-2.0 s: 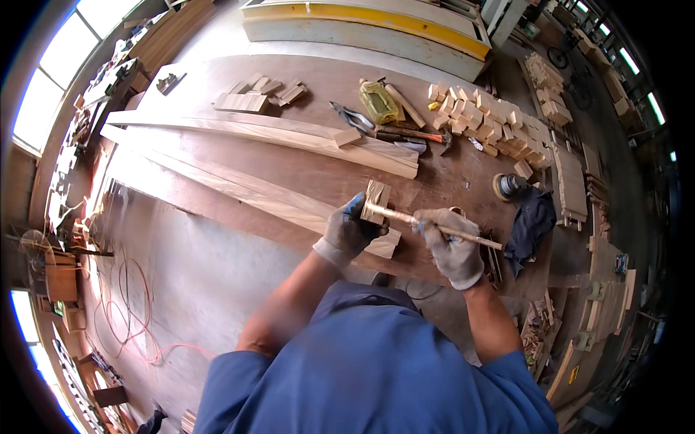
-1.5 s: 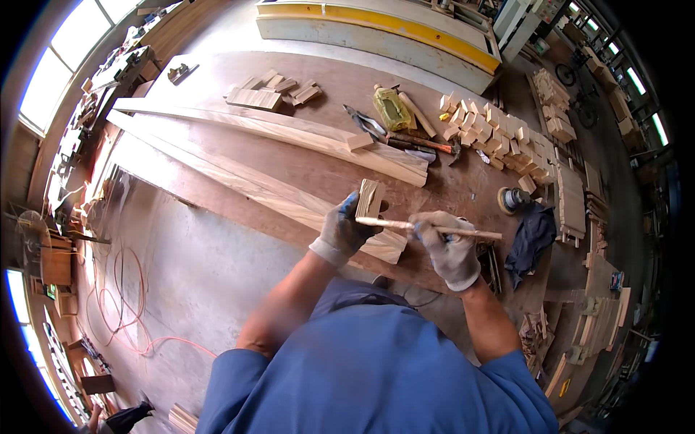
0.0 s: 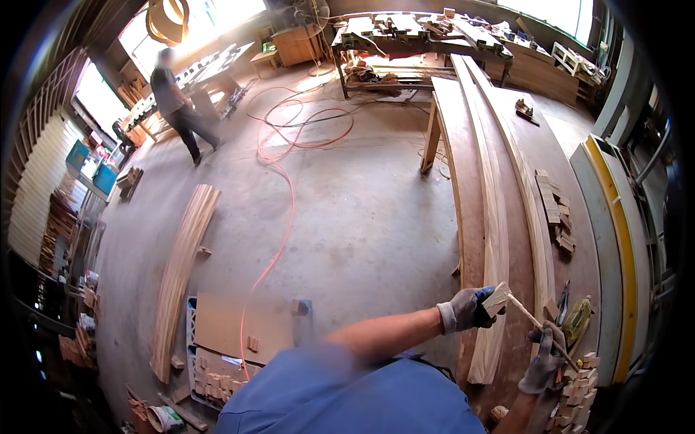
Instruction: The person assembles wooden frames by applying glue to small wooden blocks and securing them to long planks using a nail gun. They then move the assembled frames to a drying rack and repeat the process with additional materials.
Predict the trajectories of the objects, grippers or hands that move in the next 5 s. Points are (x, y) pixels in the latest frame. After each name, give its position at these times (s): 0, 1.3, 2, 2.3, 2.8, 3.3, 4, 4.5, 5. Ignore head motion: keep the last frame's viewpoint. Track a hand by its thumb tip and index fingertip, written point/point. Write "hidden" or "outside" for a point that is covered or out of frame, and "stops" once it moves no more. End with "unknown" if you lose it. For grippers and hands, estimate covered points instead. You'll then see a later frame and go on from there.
small wooden block: (496, 299) (518, 324) (531, 363) (530, 365) (529, 367) (520, 375) (509, 345) (482, 336) (467, 358)
long wooden glue stick: (541, 329) (556, 376) (551, 417) (546, 418) (539, 425) outside outside stops
long wooden plank: (489, 212) (489, 212) (489, 212) (489, 212) (489, 212) (489, 212) (489, 212) (486, 250) (489, 268)
left hand: (494, 289)/(505, 298) (512, 338)/(523, 328) (534, 357)/(532, 367) (531, 363)/(529, 371) (530, 363)/(529, 371) (526, 367)/(522, 375) (513, 343)/(511, 345) (477, 337)/(482, 335) (460, 355)/(476, 361)
right hand: (548, 331)/(545, 325) (550, 377)/(552, 370) (542, 415)/(546, 409) (538, 418)/(541, 412) (528, 422)/(530, 418) (519, 433)/(520, 429) (495, 418)/(487, 423) (449, 369)/(460, 376) (450, 362)/(464, 365)

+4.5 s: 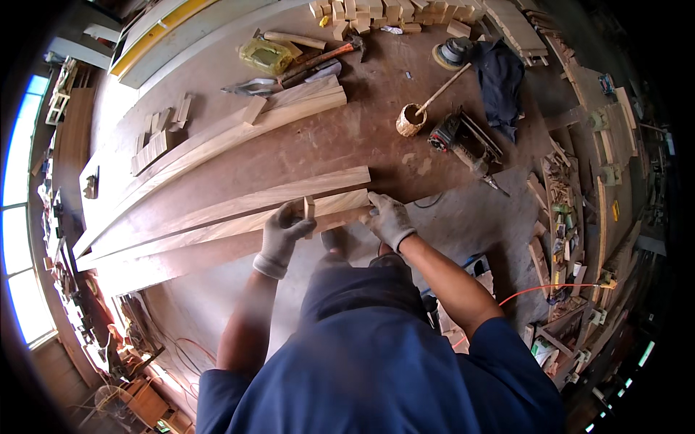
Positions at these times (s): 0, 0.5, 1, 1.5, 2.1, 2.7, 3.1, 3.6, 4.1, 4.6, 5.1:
small wooden block: (309, 210) (343, 214) (353, 215) stops
grey and red pneumatic nail gun: (456, 136) (456, 136) (456, 136) (456, 136) (456, 136) (456, 136) (456, 136) (457, 136) (458, 175) (428, 202) (426, 204)
left hand: (312, 222)/(309, 207) (342, 224)/(344, 200) (350, 223)/(356, 199) stops
right hand: (364, 218)/(370, 195) (355, 219)/(355, 198) (370, 222)/(369, 200) (370, 221)/(368, 201) (370, 222)/(370, 203) (363, 217)/(364, 215) (364, 212)/(367, 215) (454, 155)/(459, 133) (442, 200)/(441, 185) (410, 222)/(408, 211) (407, 223)/(403, 211)

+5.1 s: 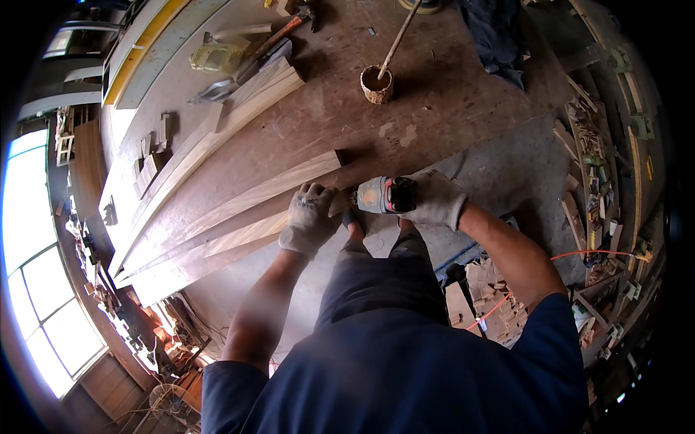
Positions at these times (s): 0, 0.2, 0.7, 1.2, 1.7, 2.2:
grey and red pneumatic nail gun: (389, 195) (388, 195) (388, 195) (390, 194) (398, 183) (338, 166)
left hand: (337, 209)/(334, 190) (337, 209)/(334, 189) (336, 209)/(335, 190) (338, 209)/(336, 190) (340, 210)/(335, 184) (363, 194)/(358, 181)
right hand: (391, 208)/(387, 194) (390, 207)/(387, 193) (391, 207)/(388, 192) (391, 208)/(391, 193) (403, 201)/(400, 185) (358, 189)/(352, 166)

